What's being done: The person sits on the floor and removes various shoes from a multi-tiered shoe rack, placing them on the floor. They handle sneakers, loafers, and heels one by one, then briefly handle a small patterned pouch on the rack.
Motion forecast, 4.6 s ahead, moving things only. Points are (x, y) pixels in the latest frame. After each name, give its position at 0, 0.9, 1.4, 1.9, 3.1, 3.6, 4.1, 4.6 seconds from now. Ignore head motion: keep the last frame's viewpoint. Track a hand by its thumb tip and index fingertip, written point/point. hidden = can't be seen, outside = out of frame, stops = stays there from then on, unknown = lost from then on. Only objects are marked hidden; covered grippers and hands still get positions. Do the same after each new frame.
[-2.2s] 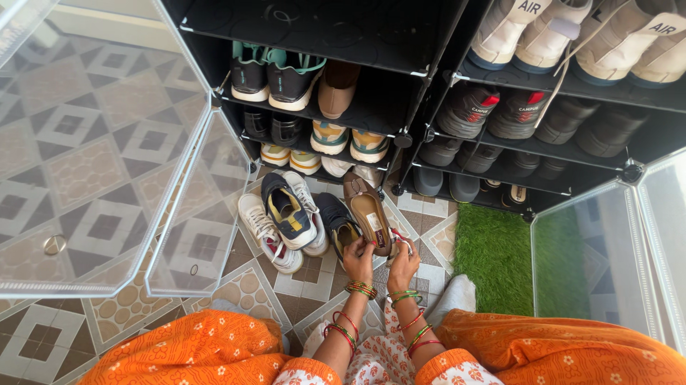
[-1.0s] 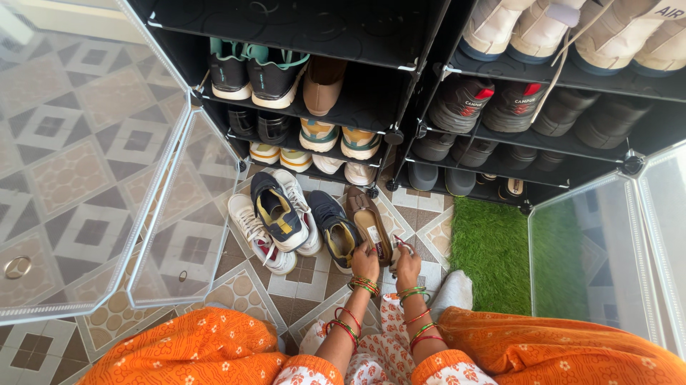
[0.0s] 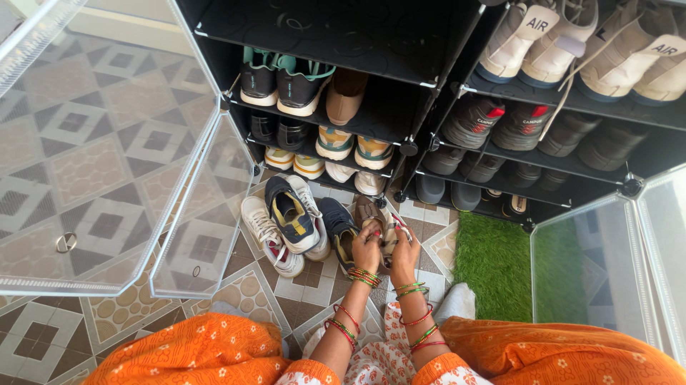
brown loafer with purple label: (346, 95) (346, 95) (346, 95) (342, 95) (354, 98) (359, 111) (362, 134) (354, 173)
small plaid cloth: (392, 226) (379, 176) (376, 136) (369, 124) (372, 124) (377, 143) (389, 177) (386, 216)
left hand: (377, 231)/(377, 219) (368, 179)/(367, 165) (357, 136)/(346, 122) (343, 124)/(327, 109) (336, 108)/(337, 101) (340, 123)/(340, 129) (355, 168)/(341, 153) (355, 219)/(343, 199)
right hand: (399, 230)/(395, 225) (388, 174)/(383, 170) (387, 134)/(384, 129) (384, 113)/(386, 109) (381, 113)/(376, 112) (387, 134)/(380, 133) (392, 177)/(386, 177) (392, 213)/(387, 210)

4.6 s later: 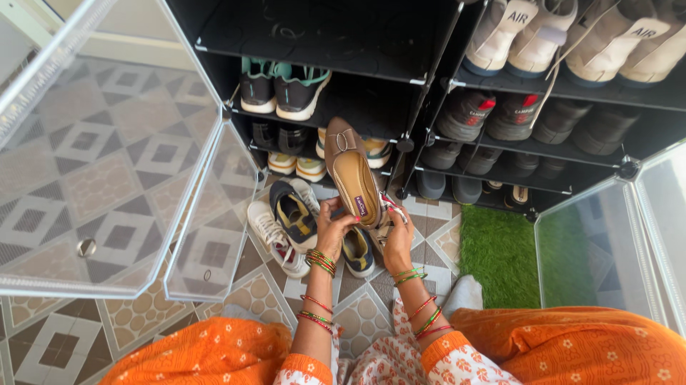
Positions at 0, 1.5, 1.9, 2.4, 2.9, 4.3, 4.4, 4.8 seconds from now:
brown loafer with purple label: (352, 173) (380, 229) (381, 231) (377, 226) (370, 232) stops
small plaid cloth: (386, 214) (410, 245) (416, 242) (396, 221) (373, 207) (337, 129) (334, 126) (327, 115)
left hand: (356, 218)/(343, 199) (388, 254)/(382, 242) (375, 246)/(369, 239) (368, 231)/(366, 221) (357, 215)/(358, 202) (322, 135)/(322, 124) (317, 132)/(317, 121) (299, 123)/(285, 114)
right hand: (392, 211)/(387, 208) (411, 245)/(412, 241) (419, 236)/(424, 233) (402, 219)/(404, 213) (378, 204)/(375, 199) (346, 123)/(341, 120) (343, 121)/(338, 118) (335, 105)/(338, 103)

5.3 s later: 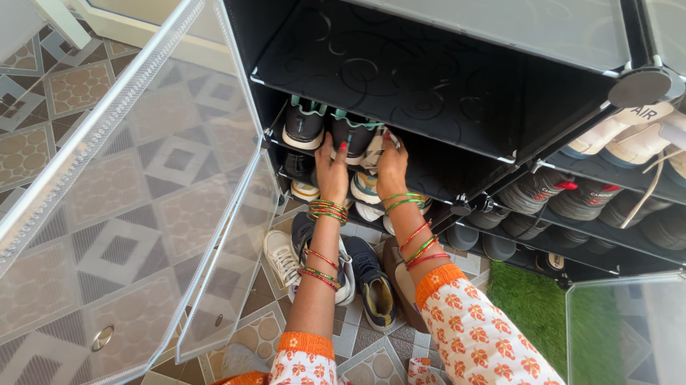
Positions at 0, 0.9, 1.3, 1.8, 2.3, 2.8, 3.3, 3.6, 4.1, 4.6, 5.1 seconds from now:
black sneaker with teal laces: (354, 139) (386, 167) (389, 181) (382, 209) (382, 230) (375, 254) (375, 265) (375, 265) (374, 268) (375, 268) (375, 279)
small plaid cloth: (375, 150) (415, 202) (428, 230) (434, 257) (432, 279) (422, 287) (418, 288) (419, 287) (443, 269) (416, 262) (392, 244)
left hand: (344, 145)/(327, 130) (369, 185)/(364, 190) (383, 211)/(380, 209) (384, 255)/(382, 251) (385, 284)/(378, 275) (380, 296)/(369, 292) (374, 298)/(368, 296) (373, 291)/(363, 288) (377, 289)/(363, 271) (382, 283)/(373, 264) (380, 258)/(374, 234)
right hand: (387, 137)/(388, 131) (423, 192)/(415, 187) (434, 220)/(425, 212) (439, 248)/(432, 243) (441, 265)/(432, 261) (427, 279)/(420, 276) (417, 283)/(417, 279) (418, 282)/(417, 278) (452, 264)/(459, 259) (427, 259)/(427, 251) (400, 240)/(397, 232)

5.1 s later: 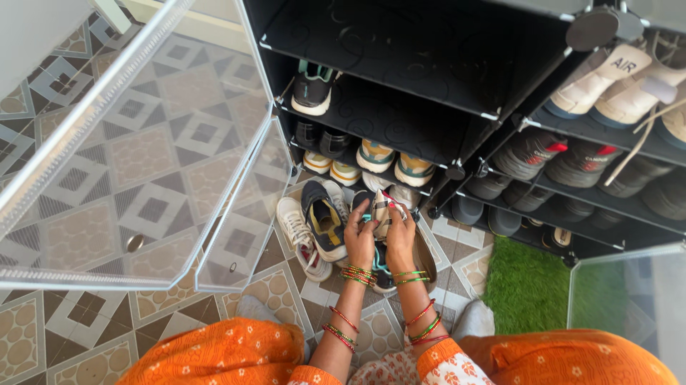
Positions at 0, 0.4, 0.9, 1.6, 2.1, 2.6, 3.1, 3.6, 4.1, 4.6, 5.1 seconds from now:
black sneaker with teal laces: (313, 89) (313, 89) (313, 89) (304, 93) (319, 97) (332, 115) (342, 147) (360, 172) (373, 196) (387, 192) (406, 203)
small plaid cloth: (386, 212) (367, 177) (354, 149) (338, 106) (345, 115) (364, 138) (379, 184) (394, 207) (410, 229) (436, 204) (442, 213)
left hand: (373, 223)/(368, 201) (358, 187)/(352, 166) (345, 152)/(340, 133) (308, 110)/(287, 98) (304, 91)/(306, 98) (324, 119)/(311, 115) (334, 174)/(330, 171) (349, 206)/(341, 197) (362, 229)/(354, 221) (383, 222)/(372, 212) (397, 236)/(387, 227)
right hand: (393, 207)/(392, 201) (377, 174)/(373, 170) (362, 143)/(357, 138) (347, 93)/(357, 94) (351, 101)/(353, 96) (369, 134)/(375, 130) (382, 180)/(383, 173) (397, 207)/(401, 199) (412, 229)/(407, 220) (435, 202)/(430, 198) (438, 214)/(440, 209)

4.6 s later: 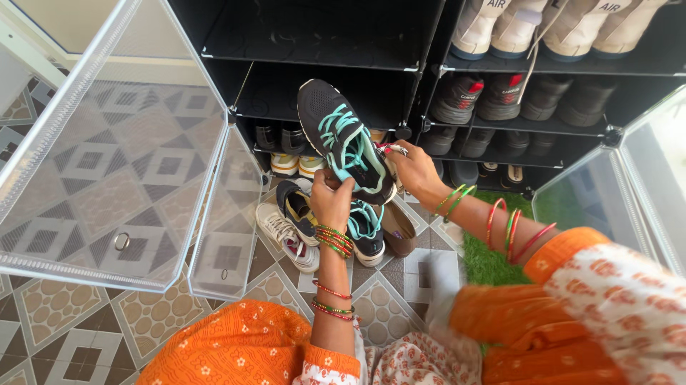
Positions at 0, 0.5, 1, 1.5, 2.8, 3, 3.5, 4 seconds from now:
black sneaker with teal laces: (345, 141) (364, 160) (391, 189) (395, 199) (399, 205) (401, 206) (421, 211) (431, 226)
small plaid cloth: (391, 153) (401, 166) (424, 198) (426, 203) (431, 203) (429, 208) (453, 218) (460, 237)
left hand: (350, 178)/(340, 174) (367, 194)/(358, 190) (395, 219)/(388, 214) (397, 221)/(390, 220) (404, 218)/(389, 206) (411, 219)/(397, 212) (428, 232)/(416, 225) (434, 251)/(424, 238)
right hand: (389, 150)/(387, 151) (398, 166)/(399, 164) (424, 198)/(424, 192) (423, 199)/(422, 198) (430, 202)/(430, 199) (427, 209)/(428, 207) (449, 218)/(447, 215) (456, 236)/(454, 232)

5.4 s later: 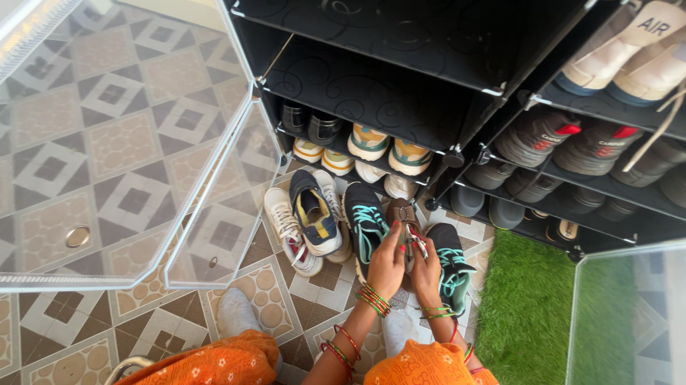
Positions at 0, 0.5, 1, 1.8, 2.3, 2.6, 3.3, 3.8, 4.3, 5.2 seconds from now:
black sneaker with teal laces: (366, 227) (367, 228) (371, 230) (449, 238) (450, 256) (449, 260) (443, 251) stops
small plaid cloth: (414, 245) (403, 235) (402, 242) (485, 263) (482, 264) (482, 256) (441, 224) (431, 180) (426, 168) (413, 197)
tan, green and white sneaker: (409, 157) (409, 157) (409, 157) (409, 157) (409, 157) (409, 157) (409, 157) (409, 157) (404, 159) (402, 174)
left hand: (400, 247)/(398, 222) (363, 234)/(361, 217) (368, 245)/(357, 223) (439, 262)/(436, 230) (441, 267)/(434, 239) (437, 266)/(427, 241) (416, 238)/(413, 214) (404, 186)/(399, 169) (401, 153)/(394, 138) (405, 188)/(394, 171)
right hand: (416, 245)/(416, 237) (400, 236)/(405, 230) (397, 240)/(403, 234) (481, 263)/(478, 255) (477, 264)/(474, 257) (478, 256)/(476, 250) (445, 229)/(445, 219) (431, 180)/(439, 172) (425, 155)/(435, 154) (409, 191)/(424, 181)

